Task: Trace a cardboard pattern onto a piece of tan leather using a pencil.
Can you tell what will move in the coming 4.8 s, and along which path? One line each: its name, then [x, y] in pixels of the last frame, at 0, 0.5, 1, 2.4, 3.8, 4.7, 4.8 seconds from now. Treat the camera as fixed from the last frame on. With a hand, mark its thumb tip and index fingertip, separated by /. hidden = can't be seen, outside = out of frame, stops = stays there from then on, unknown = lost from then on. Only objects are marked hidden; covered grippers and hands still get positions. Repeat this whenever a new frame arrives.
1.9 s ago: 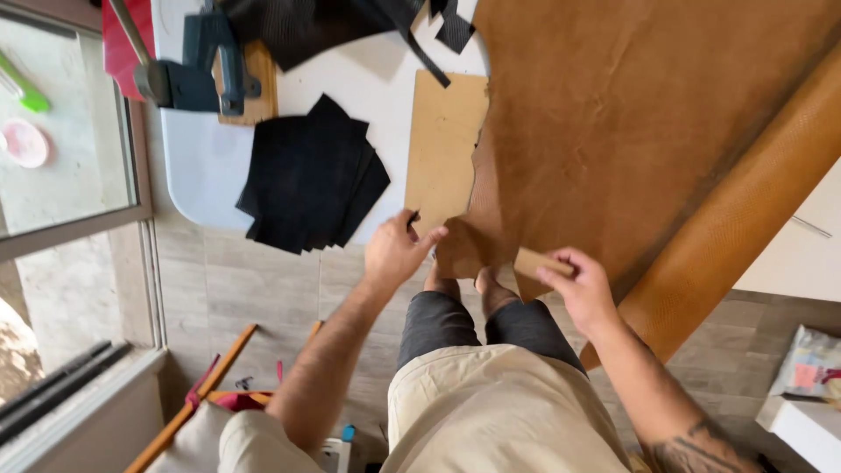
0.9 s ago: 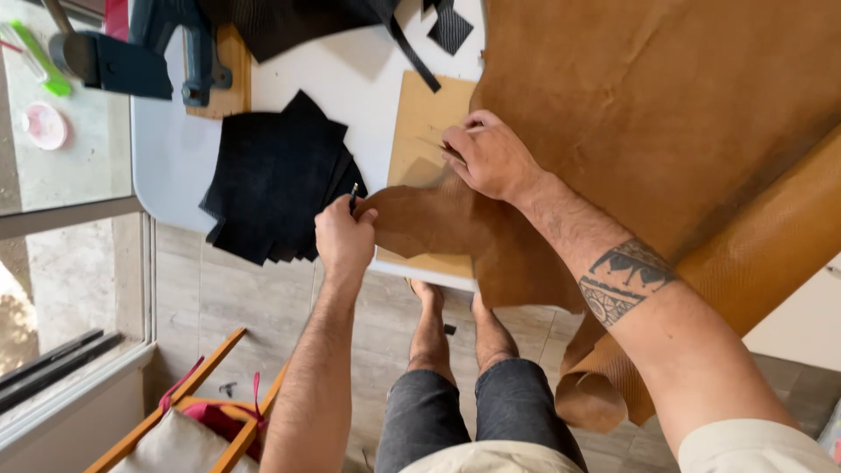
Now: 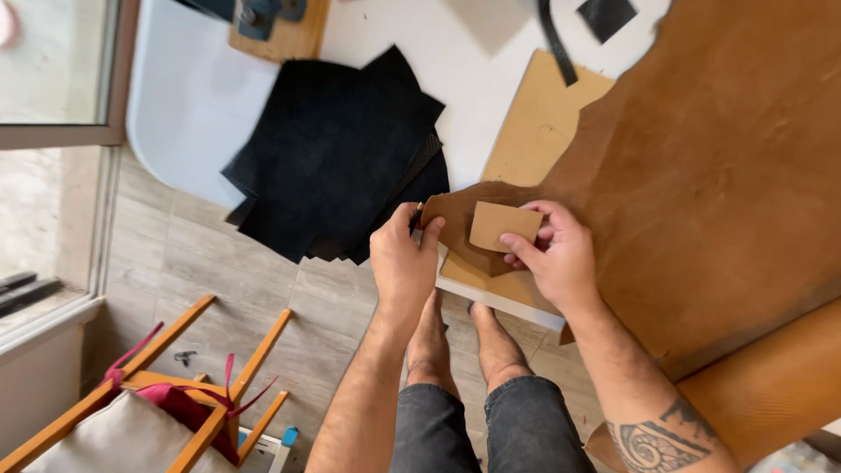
small cardboard pattern: [505, 227] [610, 252] outside hidden [569, 235] [537, 236] [538, 240]
black pen: [417, 219] [413, 246] [716, 320] [554, 305] [498, 214] [503, 299] [505, 301]
partly rolled tan leather hide: [710, 217] [684, 176] [809, 164] outside [824, 250] [771, 237] [771, 237]
left hand: [441, 218]/[424, 211] [452, 232]/[400, 191] [723, 309]/[742, 261] [566, 307]/[547, 285] [503, 214]/[503, 205] [522, 278]/[530, 258] [524, 278]/[529, 260]
right hand: [507, 237]/[517, 214] [605, 261]/[625, 230] outside outside [576, 252]/[599, 226] [556, 274]/[559, 239] [572, 286]/[571, 252]

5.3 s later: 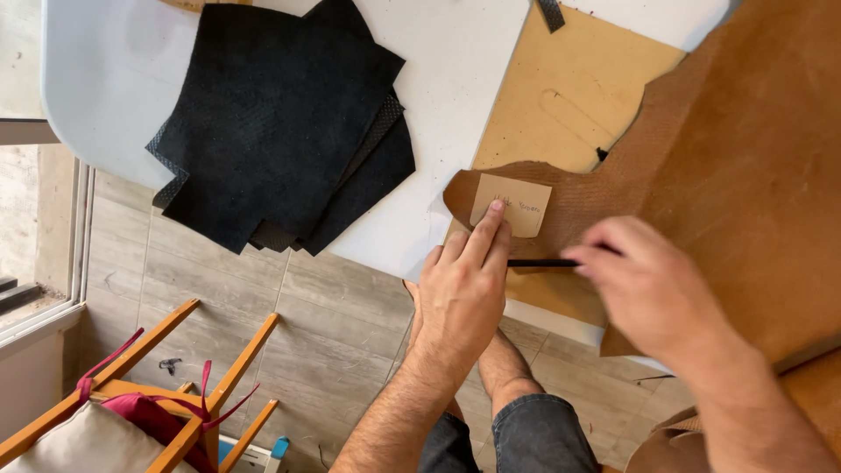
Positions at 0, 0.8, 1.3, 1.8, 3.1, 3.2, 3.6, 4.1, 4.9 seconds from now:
black pen: [541, 263] [559, 185] [680, 175] [624, 190] [621, 197] [622, 199] [602, 202] [590, 193] [556, 176]
left hand: [493, 260]/[499, 226] [524, 243]/[512, 219] [525, 247]/[523, 227] [540, 241]/[527, 204] [554, 240]/[531, 197] [555, 241]/[531, 197] [553, 239]/[527, 199] [550, 236]/[524, 199] [550, 234]/[528, 205]
right hand: [583, 268]/[579, 257] [584, 182]/[585, 176] [600, 171]/[610, 162] [564, 178]/[572, 168] [562, 179]/[569, 171] [562, 180]/[569, 172] [548, 185]/[554, 174] [531, 182]/[534, 169] [498, 168]/[502, 157]

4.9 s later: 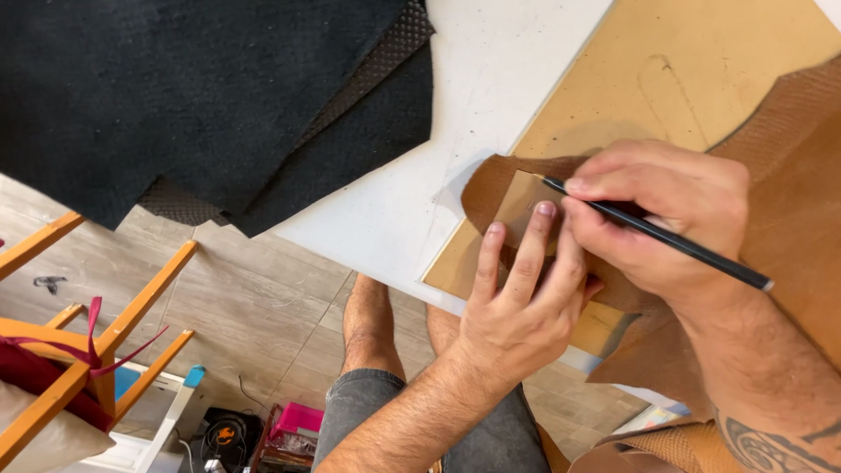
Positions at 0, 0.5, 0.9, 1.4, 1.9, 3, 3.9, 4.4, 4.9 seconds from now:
small cardboard pattern: [540, 217] [545, 219] [545, 217] [539, 212] [550, 205] [520, 212] [561, 210] stops
black pen: [654, 231] [680, 198] [661, 205] [640, 218] [620, 219] [792, 279] [711, 263] [710, 266] [718, 236]
left hand: [592, 279]/[572, 236] [592, 280]/[574, 231] [588, 282]/[576, 235] [587, 281]/[575, 234] [585, 292]/[577, 242] [543, 264]/[553, 215] [544, 248]/[569, 219] [543, 250]/[571, 218] [551, 245]/[576, 219]
right hand: [566, 192]/[579, 180] [576, 187]/[585, 170] [567, 176]/[576, 169] [540, 185]/[558, 176] [536, 200]/[539, 183] [727, 239]/[727, 235] [653, 219]/[660, 212] [654, 221]/[660, 215] [641, 205]/[651, 208]

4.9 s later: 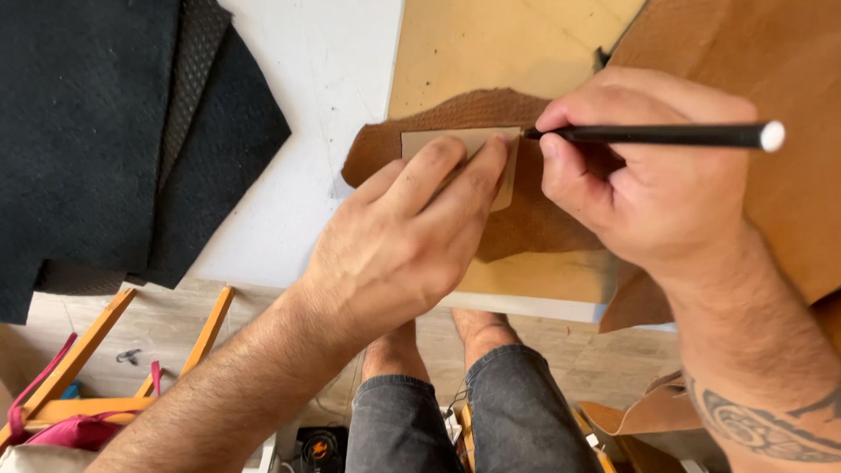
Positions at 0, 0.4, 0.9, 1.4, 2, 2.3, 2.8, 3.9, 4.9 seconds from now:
small cardboard pattern: [459, 169] [461, 167] [506, 168] [578, 149] [523, 155] [517, 112] [519, 114] [496, 109] [484, 164]
black pen: [652, 134] [641, 212] [636, 242] [633, 270] [799, 246] [782, 312] [714, 294] [766, 290] [738, 286]
left hand: [462, 214]/[478, 175] [470, 214]/[483, 172] [494, 208]/[509, 169] [599, 151]/[541, 147] [507, 173]/[515, 152] [495, 176]/[504, 138] [503, 169]/[528, 75] [522, 165]/[511, 62] [506, 219]/[483, 157]
right hand: [539, 131]/[557, 128] [537, 200]/[543, 187] [535, 224]/[541, 207] [534, 234]/[530, 209] [797, 273]/[782, 260] [735, 263]/[750, 230] [670, 246]/[674, 209] [724, 252]/[727, 205] [701, 241]/[700, 196]

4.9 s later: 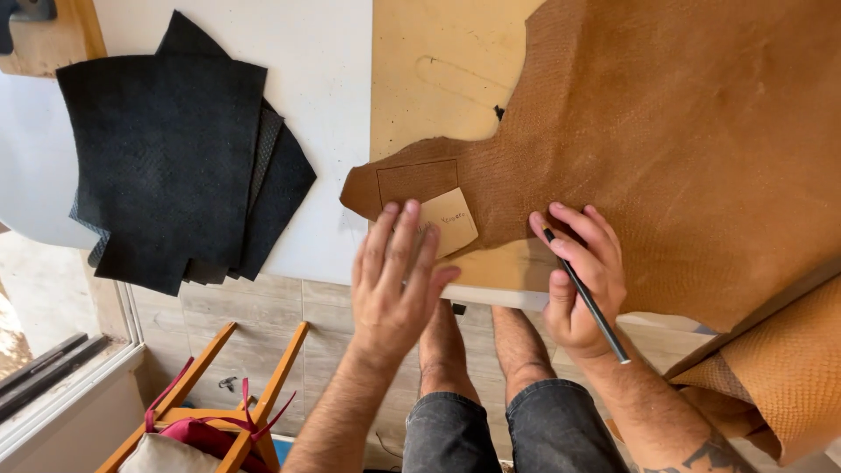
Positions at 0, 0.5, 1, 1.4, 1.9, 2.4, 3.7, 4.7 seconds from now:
small cardboard pattern: [436, 226] [428, 217] [501, 183] [503, 190] [503, 182] [494, 182] [487, 182] [495, 170]
black pen: [586, 296] [584, 288] [605, 286] [606, 289] [587, 286] [568, 277] [554, 281] [564, 286]
left hand: [458, 261]/[433, 222] [433, 232]/[429, 224] [543, 216]/[514, 189] [502, 244]/[464, 182] [507, 225]/[479, 187] [502, 226]/[482, 184] [470, 212]/[487, 184] [500, 204]/[501, 180]
right hand: [557, 267]/[558, 238] [555, 262]/[557, 232] [575, 263]/[577, 234] [571, 265]/[576, 235] [558, 262]/[568, 232] [543, 256]/[549, 224] [527, 256]/[527, 229] [545, 255]/[552, 243]

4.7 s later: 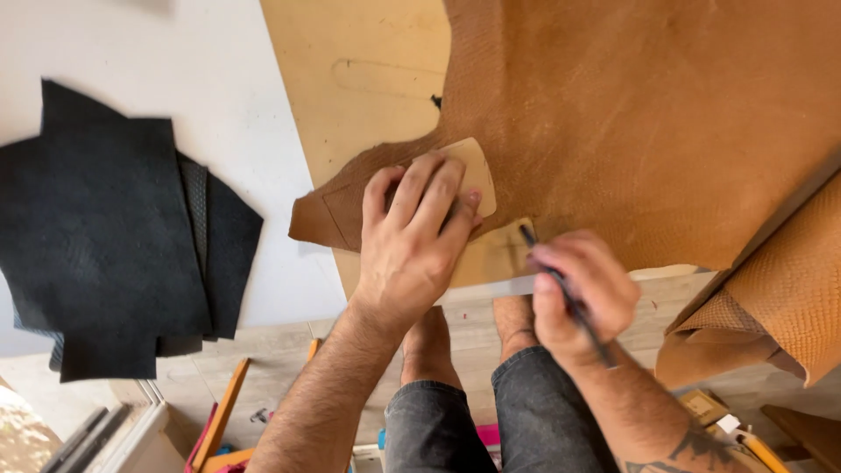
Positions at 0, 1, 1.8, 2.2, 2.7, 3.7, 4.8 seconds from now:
small cardboard pattern: [461, 181] [457, 174] [445, 178] [453, 172] [452, 170] [456, 168] [450, 159]
black pen: [566, 294] [532, 236] [531, 184] [512, 181] [548, 160] [539, 139] [481, 159]
left hand: [476, 217]/[470, 190] [475, 212]/[476, 184] [457, 211]/[456, 189] [453, 215]/[452, 195] [455, 202]/[455, 187] [453, 204]/[455, 188] [456, 207]/[446, 180]
right hand: [538, 263]/[542, 248] [506, 201]/[519, 190] [488, 156]/[497, 146] [469, 155]/[475, 146] [505, 135]/[505, 125] [478, 126]/[488, 124] [423, 149]/[434, 140]

